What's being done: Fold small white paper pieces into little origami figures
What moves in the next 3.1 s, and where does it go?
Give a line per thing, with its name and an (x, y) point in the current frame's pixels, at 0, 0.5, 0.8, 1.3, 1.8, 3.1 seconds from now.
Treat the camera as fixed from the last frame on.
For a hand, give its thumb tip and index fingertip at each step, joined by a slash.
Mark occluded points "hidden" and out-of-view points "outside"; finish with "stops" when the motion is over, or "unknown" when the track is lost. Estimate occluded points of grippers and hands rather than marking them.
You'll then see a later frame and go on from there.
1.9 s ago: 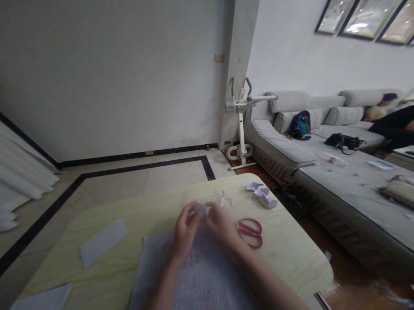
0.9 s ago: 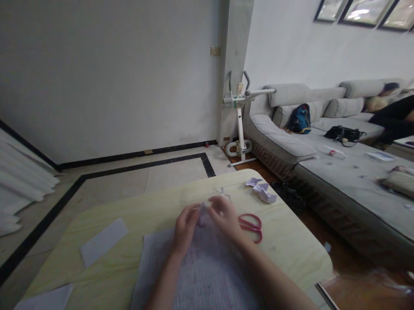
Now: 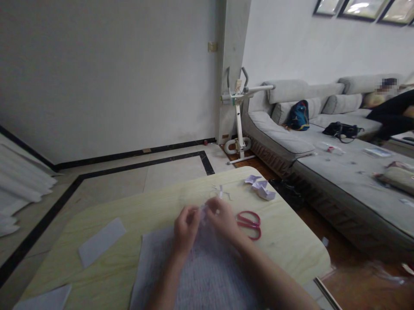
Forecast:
small folded white origami piece: (202, 214) (199, 214) (199, 215) (202, 211) (199, 208) (266, 198)
left hand: (200, 210)/(199, 209) (195, 207)/(197, 213) (195, 208)/(197, 213) (201, 213)/(200, 210) (196, 207)/(193, 202) (199, 212)/(198, 206)
right hand: (209, 210)/(206, 209) (207, 210)/(203, 207) (205, 209)/(202, 207) (207, 210)/(205, 209) (208, 207)/(206, 200) (268, 206)/(265, 201)

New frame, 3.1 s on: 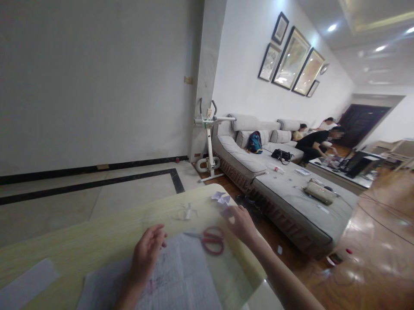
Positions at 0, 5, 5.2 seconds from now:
right hand: (229, 219)/(226, 214) outside outside

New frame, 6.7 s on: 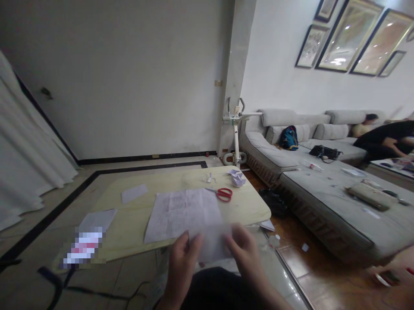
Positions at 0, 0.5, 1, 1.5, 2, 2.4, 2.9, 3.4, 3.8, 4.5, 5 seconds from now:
white rectangular paper slip: (211, 242) (212, 245) (212, 245) (210, 246) (209, 244) (207, 241) (206, 243) (213, 250) (215, 252) (215, 255) (216, 257)
left hand: (204, 233)/(201, 244) (205, 236)/(206, 240) (206, 236)/(206, 236) (199, 235)/(204, 233) (200, 236)/(203, 234) (207, 234)/(209, 232) (206, 238)/(208, 237) (215, 243)/(216, 243) (216, 243)/(220, 244) (211, 244)/(213, 254) (211, 246)/(214, 252)
right hand: (223, 232)/(223, 235) (223, 234)/(223, 234) (226, 239)/(222, 234) (224, 251)/(218, 234) (217, 256)/(209, 233) (214, 262)/(207, 234) (218, 247)/(217, 227) (216, 239)/(213, 244) (218, 238)/(214, 246) (217, 237)/(216, 247) (216, 240)/(220, 251)

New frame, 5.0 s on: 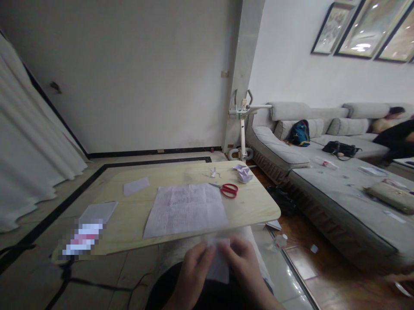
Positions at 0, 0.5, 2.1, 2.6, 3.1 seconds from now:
white rectangular paper slip: (219, 260) (217, 262) (211, 268) (215, 260) (215, 261)
left hand: (214, 247)/(217, 254) (210, 247)/(214, 262) (81, 218)/(67, 221) unknown
right hand: (219, 241)/(224, 254) (218, 245)/(223, 258) (215, 244)/(217, 261) (218, 240)/(217, 254) (218, 239)/(219, 255)

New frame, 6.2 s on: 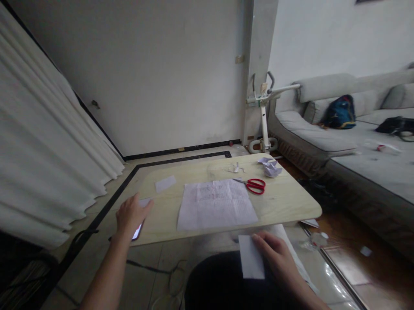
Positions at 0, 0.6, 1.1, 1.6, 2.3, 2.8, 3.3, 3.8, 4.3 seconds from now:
white rectangular paper slip: (251, 257) (246, 260) (244, 261) (240, 258) (241, 259) (243, 247) (244, 242) (245, 241) (243, 237)
left hand: (152, 199)/(141, 194) (242, 245)/(244, 256) (236, 243)/(240, 258) (232, 243)/(234, 259) (234, 242)/(235, 255) (242, 250)/(244, 259) (238, 247)/(236, 232) stops
right hand: (252, 235)/(255, 250) (252, 238)/(256, 254) (250, 241)/(251, 255) (250, 241)/(248, 250) (248, 245)/(256, 262) (249, 243)/(247, 253) (249, 240)/(246, 251) (249, 240)/(244, 247) (247, 235)/(245, 246)

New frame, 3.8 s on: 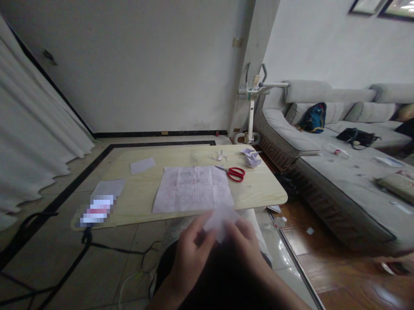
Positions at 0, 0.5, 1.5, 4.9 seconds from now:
white rectangular paper slip: (221, 222) (220, 219) (218, 235) (248, 207)
left hand: (214, 228)/(213, 214) (213, 226)/(213, 213) (218, 232)/(219, 234) unknown
right hand: (225, 220)/(220, 227) (224, 217)/(220, 227) (225, 225)/(220, 237) (248, 198)/(255, 211)

